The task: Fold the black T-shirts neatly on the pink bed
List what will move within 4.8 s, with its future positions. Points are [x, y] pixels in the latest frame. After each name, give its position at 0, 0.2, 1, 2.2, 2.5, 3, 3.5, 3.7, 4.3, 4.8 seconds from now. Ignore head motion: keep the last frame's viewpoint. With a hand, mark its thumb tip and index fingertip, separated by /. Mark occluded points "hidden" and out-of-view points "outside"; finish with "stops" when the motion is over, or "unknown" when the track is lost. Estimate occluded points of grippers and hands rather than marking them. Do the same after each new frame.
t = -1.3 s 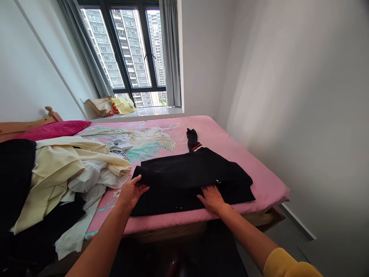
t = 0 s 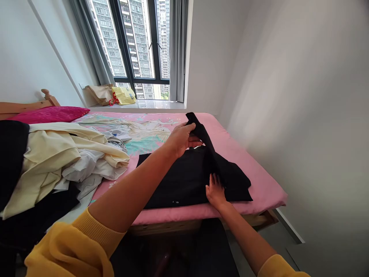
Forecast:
black long-sleeved shirt with white lettering: [196, 175] [196, 176] [191, 178] [186, 178] [192, 178] [190, 178] [190, 179] [190, 178] [188, 179] [186, 176]
left hand: [197, 124]/[198, 125] [194, 132]/[196, 132] [132, 187]/[134, 188] unknown
right hand: [209, 185]/[211, 174] [203, 189]/[203, 179] [203, 197]/[205, 196] [238, 188]/[233, 182] [215, 188]/[215, 178] [217, 193]/[213, 189] [206, 193]/[202, 191] [188, 190]/[186, 183] [193, 185]/[196, 175] [222, 201]/[213, 186]

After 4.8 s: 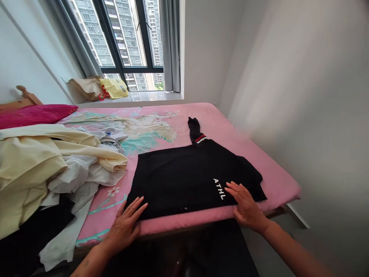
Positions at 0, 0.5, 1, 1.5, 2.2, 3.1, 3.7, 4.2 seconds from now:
black long-sleeved shirt with white lettering: [193, 177] [192, 178] [191, 184] [191, 185] [191, 186] [194, 186] [189, 175] [183, 171]
left hand: [137, 221]/[148, 202] [131, 214]/[143, 201] [122, 228]/[136, 211] [152, 207]/[156, 196] [219, 198]/[222, 187] [157, 176]/[157, 170] [156, 167]/[154, 159] [155, 169]/[153, 159]
right hand: [236, 203]/[224, 187] [248, 196]/[236, 187] [254, 209]/[243, 193] [261, 201]/[255, 188] [264, 197]/[259, 191] [191, 182]/[187, 176] [189, 152]/[188, 151] [191, 134]/[197, 132]

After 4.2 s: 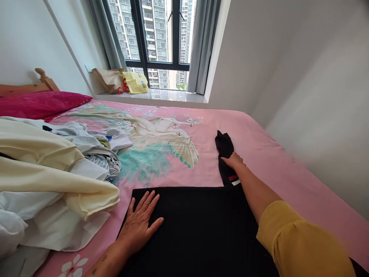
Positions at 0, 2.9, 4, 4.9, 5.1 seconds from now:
black long-sleeved shirt with white lettering: [208, 231] outside outside outside outside
left hand: [159, 218]/[159, 196] [157, 271]/[151, 231] unknown

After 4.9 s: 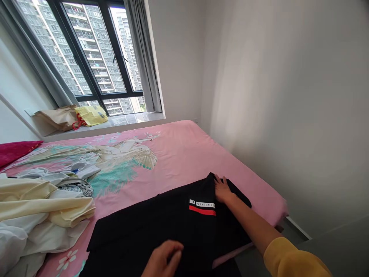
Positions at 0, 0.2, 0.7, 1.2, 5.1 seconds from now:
left hand: [182, 242]/[186, 241] [184, 208]/[190, 204] [191, 205]/[187, 193] [191, 205]/[186, 193] outside
right hand: [212, 192]/[206, 180] [213, 188]/[209, 179] [217, 179]/[217, 180] [205, 185]/[208, 178] unknown

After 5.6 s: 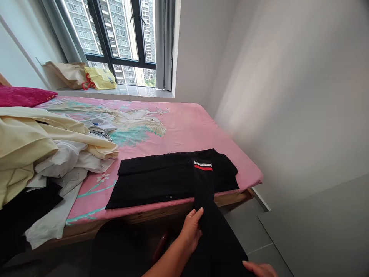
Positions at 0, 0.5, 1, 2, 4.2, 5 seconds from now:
left hand: [202, 206]/[205, 210] [202, 204]/[202, 207] [199, 204]/[201, 204] [205, 234]/[208, 225] [131, 159]/[131, 162] [142, 169]/[139, 162]

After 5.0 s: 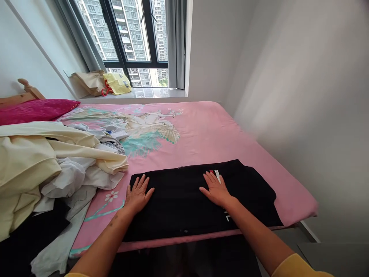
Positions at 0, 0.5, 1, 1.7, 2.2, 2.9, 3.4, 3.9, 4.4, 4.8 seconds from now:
black long-sleeved shirt with white lettering: [199, 200] [198, 202] [194, 201] [194, 197] [194, 197] [208, 204] [201, 204] [202, 203] [200, 201] [199, 201]
left hand: [154, 187]/[151, 177] [153, 189]/[149, 177] [156, 187]/[155, 178] [212, 189]/[209, 176] [211, 189]/[209, 176] [191, 203]/[194, 194] [119, 223]/[122, 211] [131, 200]/[140, 189] [151, 191]/[152, 180] [154, 192]/[152, 181]
right hand: [201, 186]/[204, 174] [212, 176]/[217, 171] [232, 175]/[227, 169] [234, 164]/[232, 165] [238, 171]/[232, 167] [201, 192]/[198, 185] [207, 204]/[199, 195] [212, 199]/[200, 191] [182, 198]/[180, 186] [238, 182]/[235, 176]

